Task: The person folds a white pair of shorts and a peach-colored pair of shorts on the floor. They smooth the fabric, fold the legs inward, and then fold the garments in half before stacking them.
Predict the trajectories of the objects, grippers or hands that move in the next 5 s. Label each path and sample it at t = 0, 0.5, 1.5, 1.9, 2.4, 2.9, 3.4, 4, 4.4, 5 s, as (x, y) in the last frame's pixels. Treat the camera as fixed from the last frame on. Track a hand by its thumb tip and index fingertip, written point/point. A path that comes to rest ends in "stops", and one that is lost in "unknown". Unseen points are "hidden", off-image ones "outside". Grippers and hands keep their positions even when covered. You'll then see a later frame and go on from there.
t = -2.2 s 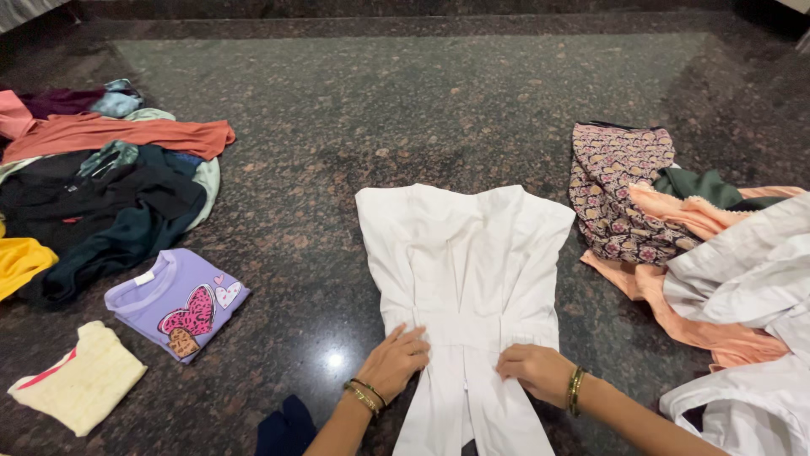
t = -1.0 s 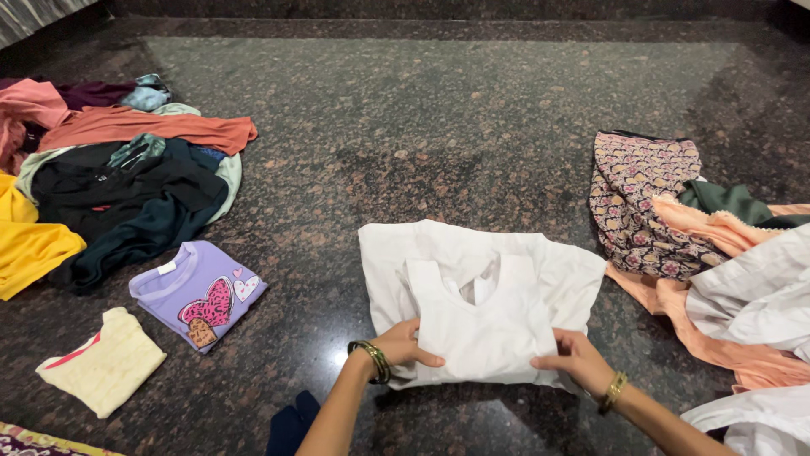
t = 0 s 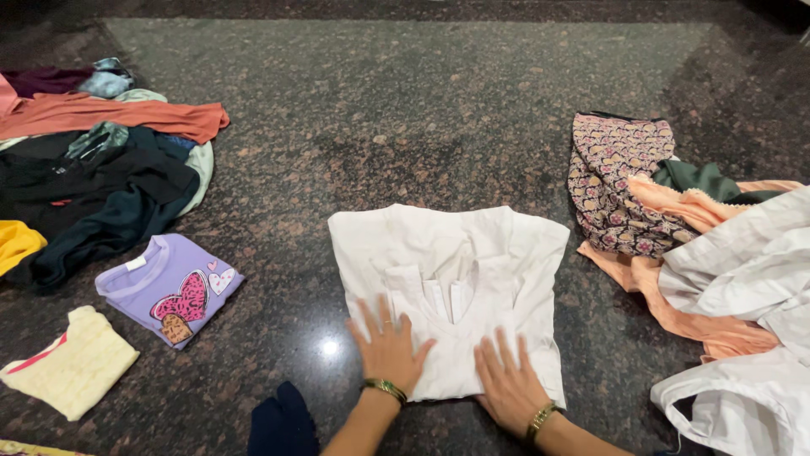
white pleated sleeveless dress: (449, 301) (471, 237) (620, 28) (517, 95) (561, 129) outside (536, 169) (459, 332) (458, 333) (452, 335)
left hand: (430, 342)/(400, 314) (418, 267)/(427, 254) outside outside outside (391, 189)/(384, 134) (370, 132)/(354, 120) (399, 296)/(384, 269) (374, 327)/(351, 324) (390, 287)/(385, 267)
right hand: (477, 398)/(477, 345) (544, 253)/(545, 241) outside outside outside outside outside (565, 311)/(574, 307) (498, 333)/(506, 303) (425, 297)/(438, 249)

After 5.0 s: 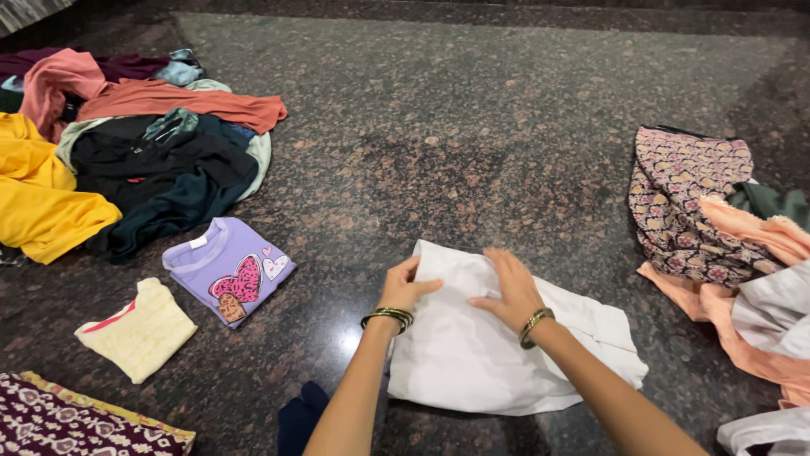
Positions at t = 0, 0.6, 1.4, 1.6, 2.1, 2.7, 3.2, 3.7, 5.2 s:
white pleated sleeveless dress: (496, 339) (498, 344) (499, 343) (500, 342) (503, 340) (480, 338) (472, 336) (474, 331) (305, 204)
folded purple T-shirt with heart print: (229, 270) (229, 270) (229, 270) (229, 270) (229, 270) (229, 270) (229, 270) (229, 270) (211, 237)
left hand: (439, 286)/(434, 267) (429, 288)/(417, 254) (474, 322)/(468, 287) (500, 350)/(491, 309) (513, 335)/(507, 299) (513, 351)/(517, 325) (409, 318)/(416, 308) (458, 324)/(409, 315) (293, 266)/(279, 249)
right hand: (473, 300)/(488, 254) (476, 282)/(483, 257) (536, 333)/(557, 305) (539, 344)/(557, 313) (602, 348)/(596, 349) (486, 328)/(488, 312) (470, 341)/(478, 310) (486, 342)/(530, 292) (324, 219)/(343, 195)

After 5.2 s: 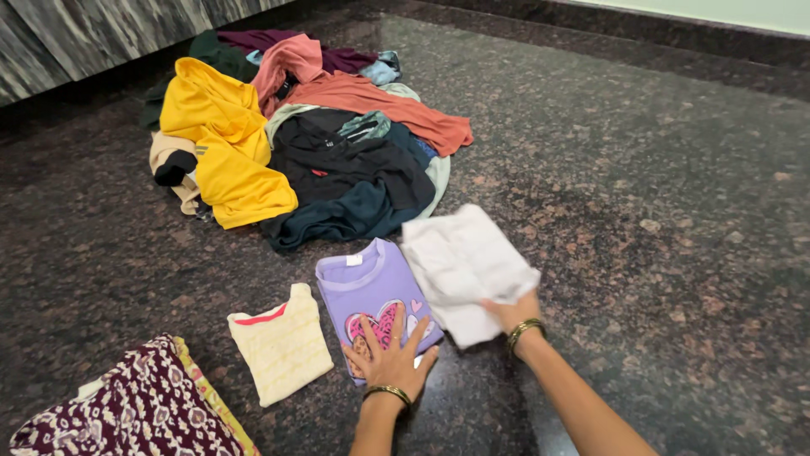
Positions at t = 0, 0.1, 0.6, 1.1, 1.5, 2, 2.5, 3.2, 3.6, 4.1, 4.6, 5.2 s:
white pleated sleeveless dress: (468, 272) (456, 268) (451, 290) stops
folded purple T-shirt with heart print: (373, 304) (367, 303) (361, 320) (376, 438) stops
left hand: (436, 353)/(425, 320) (430, 349)/(418, 316) (430, 362)/(418, 323) (669, 438)/(617, 369) outside outside outside outside outside outside outside outside
right hand: (482, 296)/(511, 273) (471, 301)/(504, 280) (484, 372)/(509, 340) outside unknown

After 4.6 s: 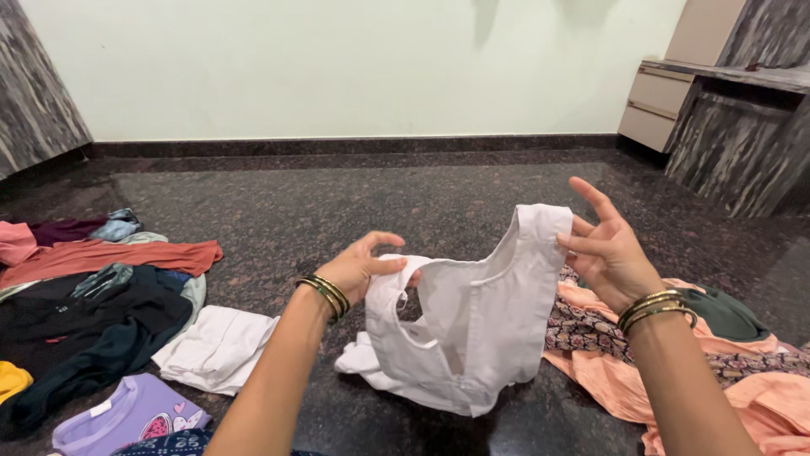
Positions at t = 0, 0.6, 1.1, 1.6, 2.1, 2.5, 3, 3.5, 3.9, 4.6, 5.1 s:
white pleated sleeveless dress: (462, 329) (460, 351) (464, 350) (462, 356) (460, 344) (458, 330) (458, 329) (460, 276) (462, 271) (460, 298) (477, 298)
left hand: (401, 261)/(400, 242) (407, 268)/(405, 242) (441, 256)/(436, 214) (447, 262)/(445, 217) (448, 258)/(454, 236) (402, 240)/(396, 218) (390, 249)/(391, 217) (370, 134)/(357, 123) (390, 52)/(363, 40) (657, 61)/(649, 70) (383, 219)/(387, 216)
right hand: (566, 241)/(573, 186) (537, 263)/(528, 230) (512, 257)/(501, 254) (480, 265)/(474, 276) (474, 276)/(470, 253) (534, 262)/(526, 223) (534, 262)/(536, 240) (593, 141)/(607, 153) (553, 63)/(565, 61) (475, 209)/(472, 198) (504, 243)/(481, 245)

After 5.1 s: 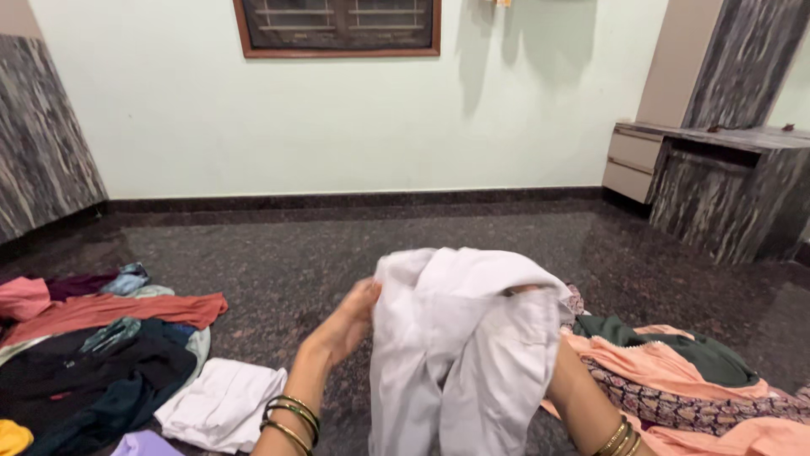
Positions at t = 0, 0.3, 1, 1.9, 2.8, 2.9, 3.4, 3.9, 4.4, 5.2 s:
white pleated sleeveless dress: (466, 348) (446, 388) (424, 362) (475, 360) (445, 353) (453, 356) (469, 375) (470, 375) (437, 359) (429, 359)
left hand: (384, 279)/(387, 275) (392, 313)/(388, 283) (379, 286)/(370, 278) (371, 269)/(371, 277) (384, 299)/(381, 252) (385, 306)/(387, 270) (405, 303)/(396, 283) (443, 290)/(434, 283) (427, 268)/(418, 267) (403, 264)/(408, 260)
right hand: (493, 296)/(472, 298) (512, 274)/(481, 293) (500, 317)/(496, 314) (590, 272)/(580, 279) (555, 304)/(559, 283) (562, 300)/(566, 289) (573, 291)/(581, 274) (516, 319)/(509, 300) (473, 382)/(457, 366) (455, 380)/(462, 363)

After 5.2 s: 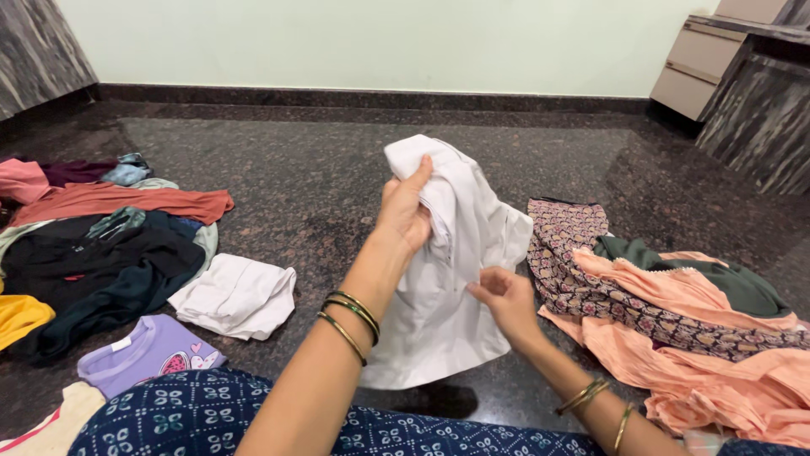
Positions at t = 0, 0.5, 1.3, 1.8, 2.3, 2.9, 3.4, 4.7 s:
white pleated sleeveless dress: (445, 266) (442, 277) (400, 242) (453, 270) (476, 292) (475, 273) (493, 273) (460, 366)
left hand: (425, 159)/(430, 155) (382, 174)/(383, 168) (374, 160)/(384, 140) (369, 166)/(385, 130) (410, 192)/(402, 174) (381, 190)/(388, 158) (441, 213)/(431, 189) (413, 335)/(421, 332)
right hand: (471, 289)/(480, 273) (482, 290)/(469, 264) (529, 329)/(547, 321) (544, 264)/(522, 266) (573, 244)/(575, 193) (571, 211)/(571, 183) (584, 216)/(573, 184) (521, 349)/(504, 336)

